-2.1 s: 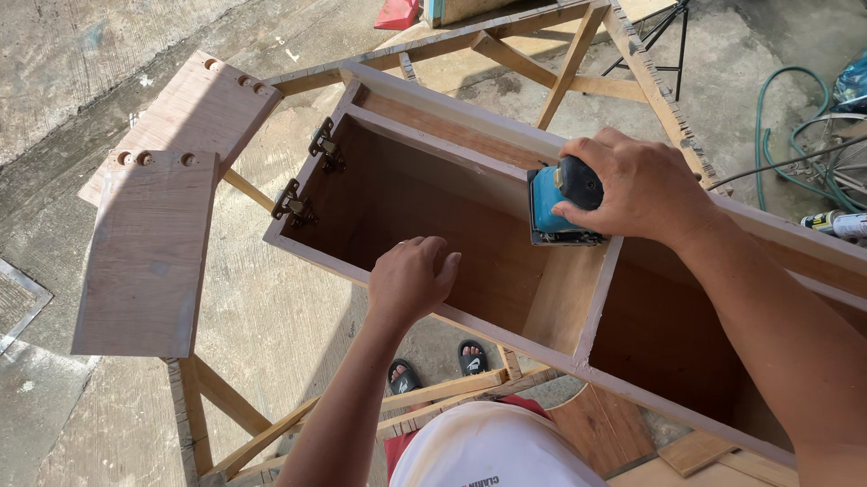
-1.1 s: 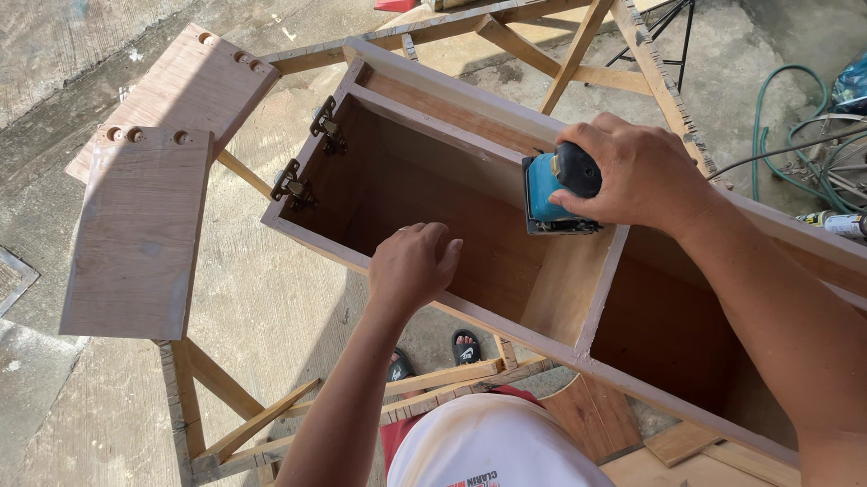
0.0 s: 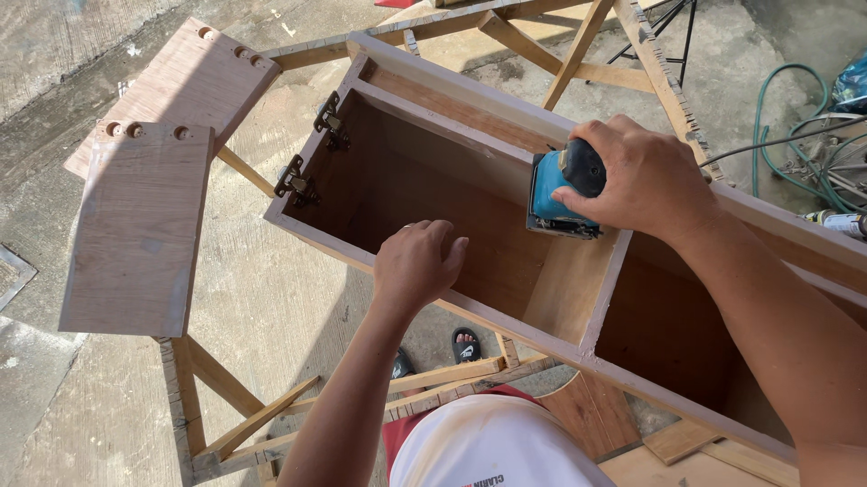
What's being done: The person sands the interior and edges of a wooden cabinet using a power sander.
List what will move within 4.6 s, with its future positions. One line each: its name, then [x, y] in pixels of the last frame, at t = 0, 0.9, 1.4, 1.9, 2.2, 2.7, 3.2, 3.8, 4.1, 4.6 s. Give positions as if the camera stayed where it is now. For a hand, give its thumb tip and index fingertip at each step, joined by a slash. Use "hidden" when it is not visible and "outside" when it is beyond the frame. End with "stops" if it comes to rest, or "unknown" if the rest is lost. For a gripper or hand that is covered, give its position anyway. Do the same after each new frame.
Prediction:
teal power sander: [565, 187] [529, 171] [537, 175] [528, 170] [519, 161] [502, 156] [488, 145] [511, 162] [487, 150] [469, 139]
right hand: [562, 192]/[574, 135] [529, 172]/[540, 115] [534, 180]/[541, 124] [522, 171]/[529, 113] [516, 161]/[528, 102] [498, 155]/[503, 97] [480, 140]/[487, 86] [501, 165]/[503, 107] [479, 152]/[478, 94] [460, 143]/[461, 86]

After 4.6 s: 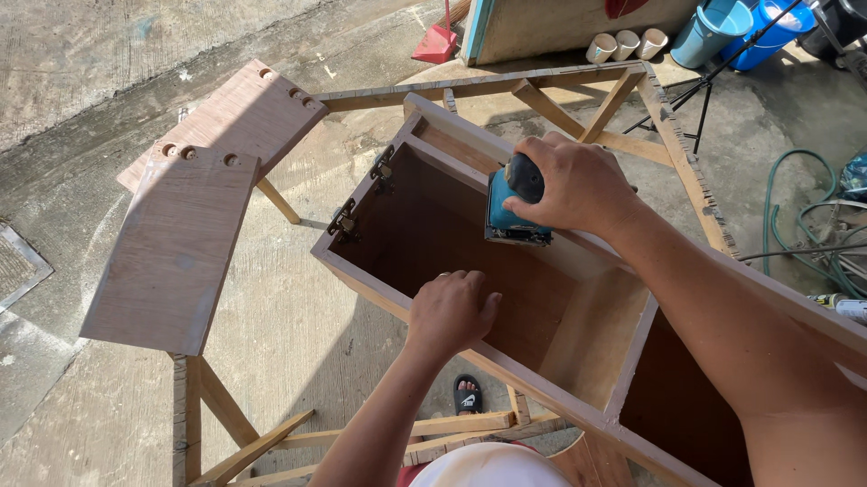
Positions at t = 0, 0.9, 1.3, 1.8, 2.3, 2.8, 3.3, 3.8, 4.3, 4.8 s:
teal power sander: [518, 200] [482, 184] [471, 180] [456, 171] [525, 207] [515, 201] [492, 192] [447, 173] [423, 158] [416, 154]
left hand: [493, 302]/[481, 286] [489, 302]/[476, 292] [489, 302]/[475, 296] [492, 295]/[474, 298] [489, 301]/[475, 289] [489, 300]/[475, 290] [489, 302]/[474, 297] [482, 302]/[469, 300] stops
right hand: [509, 203]/[515, 153] [477, 184]/[482, 133] [465, 179]/[471, 128] [446, 176]/[458, 124] [519, 205]/[529, 155] [508, 200]/[518, 148] [487, 189]/[497, 138] [440, 171]/[446, 120] [414, 161]/[422, 110] [406, 157]/[414, 109]

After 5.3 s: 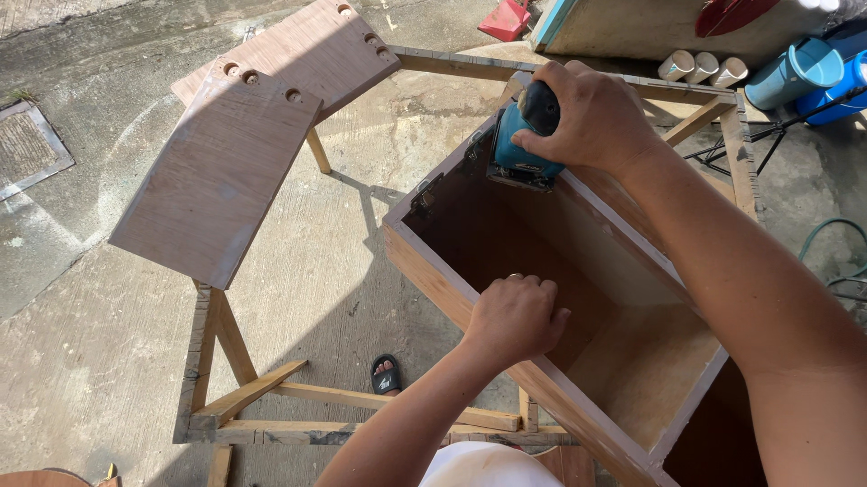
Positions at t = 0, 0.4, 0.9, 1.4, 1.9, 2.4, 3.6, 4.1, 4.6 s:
teal power sander: [527, 138] [535, 143] [578, 178] [668, 266] [631, 242] [535, 152] [682, 277] [706, 287] [711, 293]
left hand: [565, 310]/[542, 310] [567, 311]/[544, 309] [570, 310]/[545, 309] [570, 319]/[554, 298] [568, 318]/[551, 300] [567, 304]/[543, 307] [572, 318]/[555, 299] stops
right hand: [516, 141]/[536, 84] [521, 147]/[541, 85] [565, 183]/[591, 125] [661, 272]/[684, 221] [625, 247]/[643, 193] [525, 152]/[546, 93] [685, 285]/[711, 236] [705, 291]/[736, 245] [707, 297]/[732, 249]

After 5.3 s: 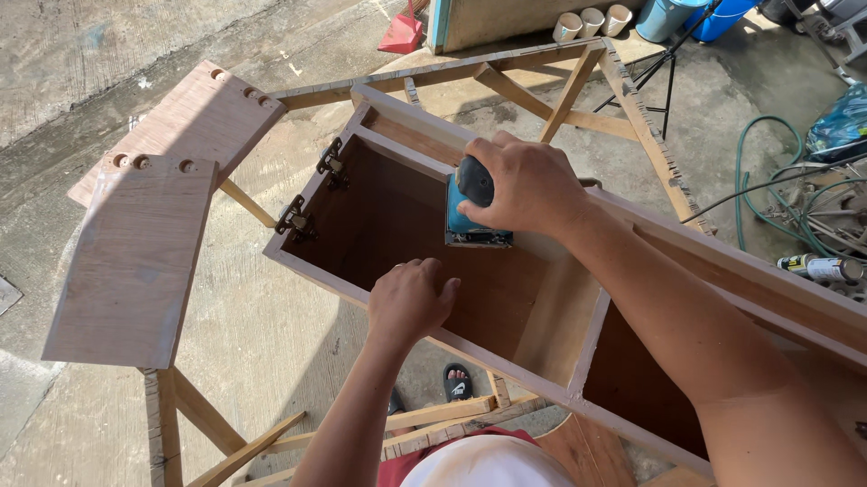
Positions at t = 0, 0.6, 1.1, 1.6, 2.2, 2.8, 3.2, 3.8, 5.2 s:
teal power sander: [474, 204] [519, 221] [544, 221] [481, 195] [389, 155] [379, 147] [469, 196] [579, 243] [594, 184]
left hand: [452, 287]/[436, 275] [451, 288]/[436, 281] [453, 292]/[437, 280] [448, 291]/[433, 285] [447, 280]/[432, 290] [448, 280]/[433, 291] [450, 287]/[433, 293] [454, 293]/[438, 287] [446, 281]/[430, 300]
right hand: [465, 206]/[468, 155] [514, 222]/[518, 171] [540, 223]/[547, 173] [476, 194]/[483, 142] [379, 156]/[388, 105] [365, 150]/[370, 94] [463, 200]/[469, 146] [578, 247]/[586, 193] [582, 157]/[574, 157]

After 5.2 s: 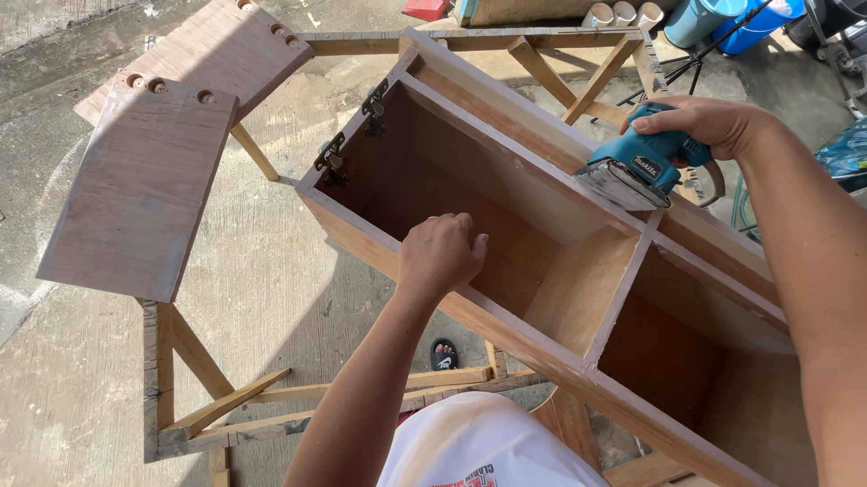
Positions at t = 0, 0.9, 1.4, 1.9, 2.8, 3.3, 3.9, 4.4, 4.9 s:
teal power sander: [639, 160] [634, 139] [636, 149] [631, 159] [623, 155] [615, 151] [602, 142] [589, 134] [578, 127]
right hand: [636, 129]/[621, 131] [635, 103]/[617, 105] [633, 117]/[619, 101] [626, 131]/[625, 101] [617, 125]/[616, 99] [611, 121]/[614, 92] [596, 112]/[600, 83] [583, 104]/[584, 83] [570, 97]/[579, 67]

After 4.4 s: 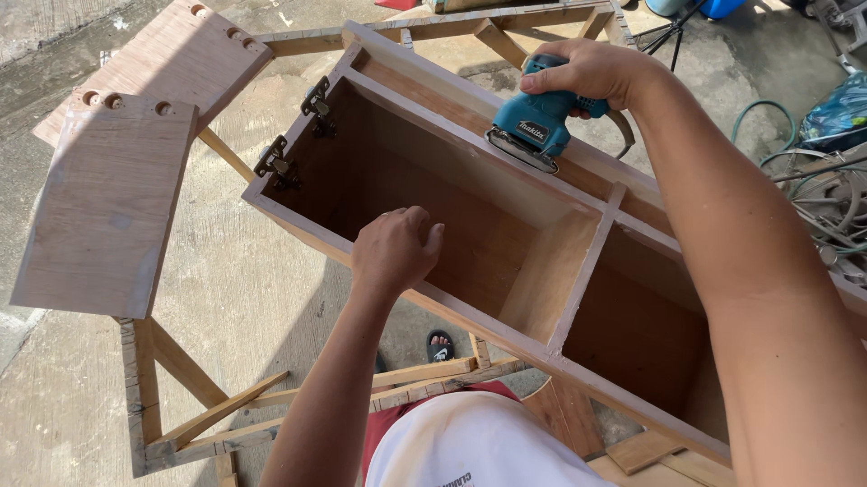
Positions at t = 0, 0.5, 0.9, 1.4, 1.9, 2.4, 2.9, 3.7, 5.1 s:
teal power sander: [535, 116] [525, 110] [514, 107] [499, 98] [484, 92] [479, 85] [456, 77] [427, 64] [376, 36]
right hand: [521, 86]/[528, 63] [508, 80]/[522, 47] [499, 74]/[511, 45] [484, 66]/[497, 35] [468, 60]/[483, 36] [462, 46]/[477, 42] [438, 45]/[455, 19] [409, 27]/[427, 13] outside

